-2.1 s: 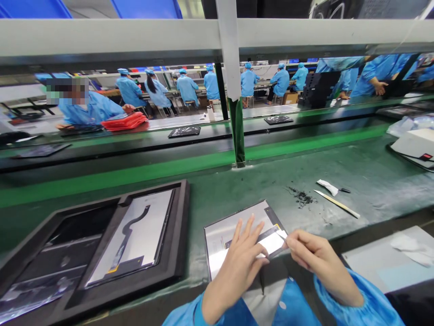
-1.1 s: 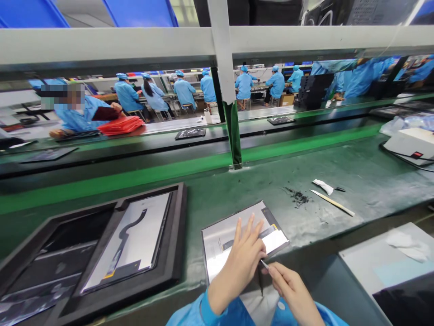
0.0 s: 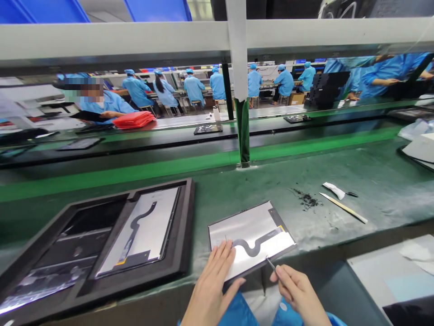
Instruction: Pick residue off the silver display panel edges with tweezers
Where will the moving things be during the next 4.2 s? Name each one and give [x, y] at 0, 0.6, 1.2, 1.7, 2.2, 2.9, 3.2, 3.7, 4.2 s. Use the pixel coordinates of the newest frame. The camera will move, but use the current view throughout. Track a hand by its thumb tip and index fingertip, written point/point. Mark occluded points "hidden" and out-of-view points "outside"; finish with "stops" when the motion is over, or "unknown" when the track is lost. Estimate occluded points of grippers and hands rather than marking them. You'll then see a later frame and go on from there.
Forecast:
silver display panel with ribbon cable: [251, 239] [251, 239] [251, 239] [252, 239] [252, 239] [260, 235] stops
metal tweezers: [272, 265] [282, 259] [292, 257] [300, 253] [308, 245] [321, 244] [288, 240] [271, 265] [273, 267]
left hand: [238, 275]/[237, 248] [238, 275]/[237, 248] [238, 275]/[237, 247] [238, 275]/[237, 247] [238, 275]/[237, 247] [246, 267]/[247, 244] [262, 254]/[268, 255] [260, 247]/[267, 256] [256, 258]/[263, 265]
right hand: [278, 265]/[272, 283] [288, 258]/[282, 276] [296, 253]/[289, 271] [304, 249]/[296, 265] [313, 244]/[303, 258] [325, 243]/[316, 257] [295, 240]/[290, 256] [275, 268]/[276, 282] [275, 267]/[273, 279]

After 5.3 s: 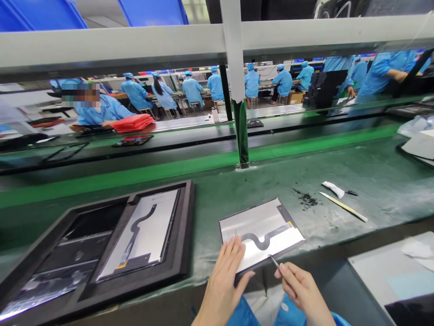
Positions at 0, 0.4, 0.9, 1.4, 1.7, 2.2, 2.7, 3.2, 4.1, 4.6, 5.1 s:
metal tweezers: [276, 264] [282, 261] [288, 255] [295, 252] [301, 249] [310, 243] [321, 238] [307, 243] [267, 267] [260, 269] [259, 268]
left hand: [247, 268]/[247, 243] [246, 268]/[246, 243] [245, 268]/[246, 244] [245, 267]/[246, 244] [245, 267]/[246, 244] [245, 268]/[247, 244] [245, 268]/[247, 244] [251, 267]/[251, 251] [249, 252]/[255, 263] [242, 257]/[246, 265] [249, 249]/[253, 249]
right hand: [281, 263]/[276, 279] [287, 259]/[281, 276] [293, 254]/[287, 270] [299, 250]/[293, 265] [305, 247]/[300, 262] [314, 243]/[309, 255] [324, 237]/[321, 249] [312, 243]/[308, 257] [271, 268]/[270, 284] [265, 270]/[259, 284] [266, 270]/[262, 283]

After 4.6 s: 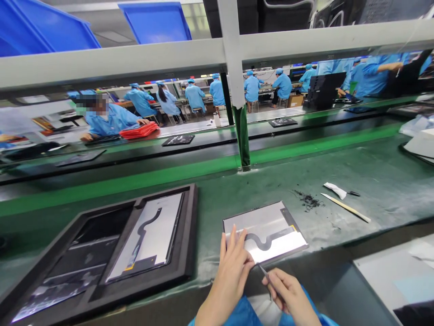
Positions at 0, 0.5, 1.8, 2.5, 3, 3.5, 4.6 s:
metal tweezers: [264, 271] [263, 270] [285, 259] [302, 245] [314, 239] [324, 234] [272, 261]
left hand: [246, 259]/[250, 267] [252, 251]/[257, 251] [241, 274]/[245, 254] [240, 274]/[244, 254] [240, 275]/[245, 254] [248, 271]/[250, 250] [258, 264]/[261, 270]
right hand: [269, 271]/[263, 286] [270, 272]/[267, 285] [291, 258]/[285, 274] [306, 244]/[305, 260] [317, 238]/[313, 250] [328, 232]/[326, 245] [279, 260]/[281, 274]

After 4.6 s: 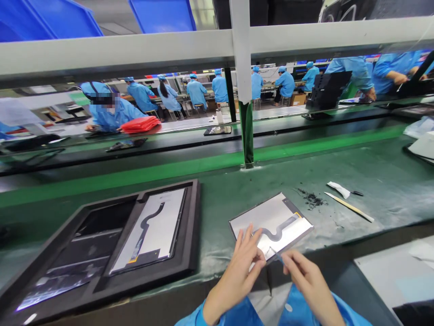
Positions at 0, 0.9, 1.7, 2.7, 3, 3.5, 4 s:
metal tweezers: [275, 257] [268, 271] [271, 269] [298, 246] [306, 238] [325, 224] [299, 235]
left hand: [261, 260]/[264, 266] [258, 257]/[266, 266] [250, 270]/[256, 252] [238, 271]/[255, 252] [238, 270]/[254, 252] [249, 271]/[254, 252] [284, 230]/[284, 226]
right hand: [282, 256]/[283, 271] [271, 271]/[272, 286] [276, 267]/[271, 284] [303, 243]/[298, 259] [310, 236]/[308, 250] [330, 224]/[324, 234] [303, 238]/[301, 246]

